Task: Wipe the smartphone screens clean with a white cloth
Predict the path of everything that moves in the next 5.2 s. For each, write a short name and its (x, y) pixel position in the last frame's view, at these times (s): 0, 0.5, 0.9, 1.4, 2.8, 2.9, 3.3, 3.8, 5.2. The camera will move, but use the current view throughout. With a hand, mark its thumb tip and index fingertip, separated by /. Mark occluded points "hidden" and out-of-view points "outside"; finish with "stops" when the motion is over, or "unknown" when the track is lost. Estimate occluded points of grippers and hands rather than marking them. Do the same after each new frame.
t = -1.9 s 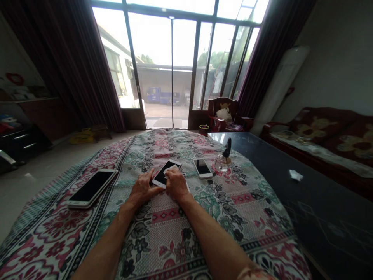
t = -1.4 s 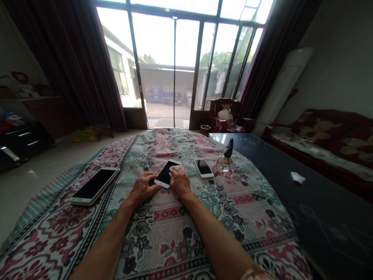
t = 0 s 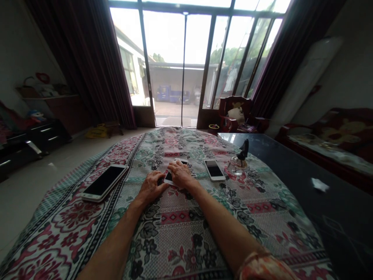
white smartphone: (175, 173) (175, 171) (175, 172) (168, 175) (160, 171) (158, 168) (161, 169) (158, 168) (157, 171)
white cloth: (181, 178) (181, 189) (184, 178) (185, 180) (180, 180) (184, 178) (181, 172) (174, 179) (177, 181)
left hand: (167, 184)/(167, 177) (175, 184)/(169, 170) (179, 184)/(170, 169) (156, 186)/(163, 169) (163, 178)/(158, 164) (161, 176)/(156, 162) (161, 177)/(159, 163) (159, 177)/(157, 162) (159, 178)/(156, 164)
right hand: (171, 172)/(166, 171) (178, 172)/(173, 170) (185, 166)/(180, 163) (184, 167)/(179, 165) (178, 164)/(177, 170) (180, 164)/(179, 170) (182, 158)/(178, 159) (174, 161)/(170, 161) (175, 163)/(170, 163)

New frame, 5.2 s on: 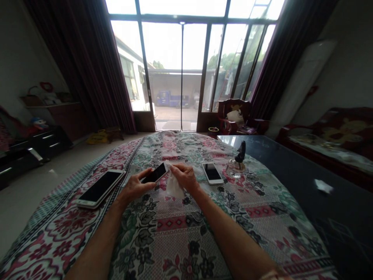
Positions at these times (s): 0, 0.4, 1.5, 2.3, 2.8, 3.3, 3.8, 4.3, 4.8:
white smartphone: (154, 175) (163, 179) (156, 176) (157, 174) (158, 177) (156, 184) (162, 182) stops
white cloth: (174, 185) (183, 182) (177, 186) (182, 185) (179, 184) (173, 188) (176, 190) (183, 203) (177, 216)
left hand: (155, 183)/(153, 169) (162, 188)/(162, 170) (158, 184)/(153, 169) (161, 183)/(155, 170) (161, 182)/(154, 172) (147, 184)/(149, 178) (155, 185)/(155, 178) stops
right hand: (171, 166)/(167, 167) (177, 165)/(173, 165) (172, 168)/(168, 168) (175, 167)/(172, 171) (177, 167)/(174, 168) (171, 171)/(168, 172) (170, 175)/(169, 179) (171, 187)/(171, 191) (168, 199)/(165, 201)

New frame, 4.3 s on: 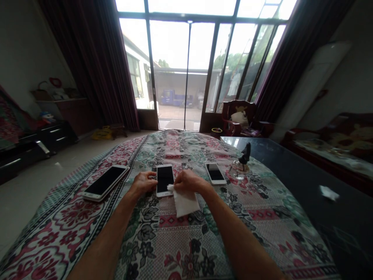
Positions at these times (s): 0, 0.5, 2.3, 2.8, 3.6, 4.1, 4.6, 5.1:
white smartphone: (165, 180) (165, 179) (167, 179) (169, 175) (213, 171) (214, 171) stops
white cloth: (185, 201) (179, 213) (179, 227) stops
right hand: (174, 185)/(174, 189) (171, 196)/(168, 198) (173, 195)/(170, 181) (175, 191)/(176, 180) (226, 185)/(222, 176) (226, 186)/(222, 177) (221, 187)/(215, 179) (138, 181)/(132, 171)

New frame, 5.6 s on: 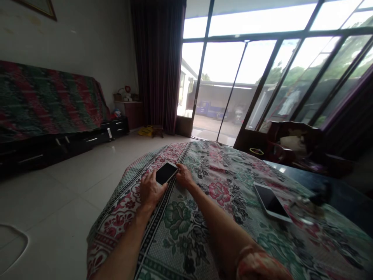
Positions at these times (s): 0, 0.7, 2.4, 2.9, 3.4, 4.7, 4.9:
white cloth: (225, 246) (225, 246) (238, 227) (222, 203) (220, 202) (221, 199) (218, 208)
white and gold smartphone: (166, 173) (213, 191) hidden (222, 196) (221, 198) (222, 199) (226, 192)
left hand: (165, 181)/(157, 169) (214, 203)/(202, 182) unknown
right hand: (177, 173)/(174, 165) (223, 187)/(218, 179) (239, 208)/(231, 207) (228, 198)/(223, 193) (226, 200)/(221, 194) (226, 201)/(222, 192) (224, 204)/(217, 194)

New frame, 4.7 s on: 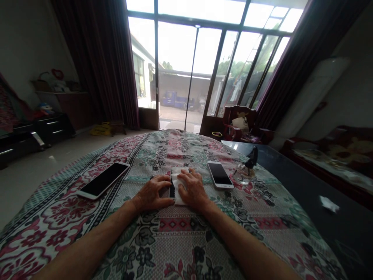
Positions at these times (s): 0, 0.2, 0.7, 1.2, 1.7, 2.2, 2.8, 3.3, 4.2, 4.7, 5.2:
white cloth: (178, 185) (176, 195) (173, 179) (175, 191) (174, 182) (178, 186) (183, 185) (177, 184) (183, 170) (192, 184) (170, 183)
white and gold smartphone: (174, 187) (178, 178) (177, 190) (177, 179) (177, 191) (173, 186) (176, 184) (174, 187) (176, 181) (175, 180) (181, 176)
left hand: (171, 201)/(173, 186) (171, 199)/(174, 187) (173, 202)/(173, 192) (172, 200)/(174, 189) (173, 202)/(173, 192) (174, 202)/(174, 190) (173, 202)/(174, 188) (172, 202)/(169, 176) (165, 182)/(164, 171) (168, 192)/(168, 168) (166, 194)/(164, 178)
right hand: (180, 186)/(176, 179) (177, 191)/(170, 183) (172, 176)/(169, 167) (174, 190)/(173, 178) (171, 180)/(172, 170) (176, 182)/(175, 172) (181, 180)/(181, 170) (176, 181)/(173, 172) (189, 175)/(180, 172) (192, 173)/(187, 170) (169, 185)/(162, 186)

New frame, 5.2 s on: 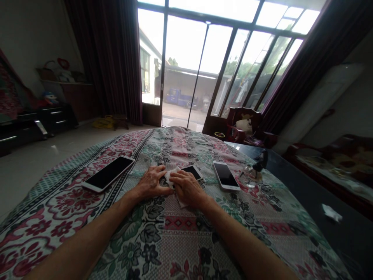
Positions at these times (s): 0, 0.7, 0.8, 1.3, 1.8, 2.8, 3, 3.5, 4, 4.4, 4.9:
white cloth: (175, 180) (176, 182) (187, 187) (172, 179) (192, 175) (179, 169) (171, 173) (170, 175) (176, 172) (190, 183) (176, 177)
white and gold smartphone: (186, 175) (186, 175) (179, 179) (186, 175) (180, 177) (185, 174) (185, 174) (186, 173) (184, 174) (178, 176) (188, 174)
left hand: (171, 192)/(169, 175) (172, 190)/(169, 174) (171, 190)/(170, 174) (168, 187)/(168, 172) stops
right hand: (175, 183)/(167, 183) (179, 188)/(172, 188) (187, 183)/(180, 182) (172, 189)/(169, 186) (191, 178)/(188, 181) (173, 181)/(170, 174) (171, 182)/(166, 181) (173, 183)/(166, 182) (177, 179)/(170, 176) (192, 173)/(188, 172) (174, 186)/(169, 188)

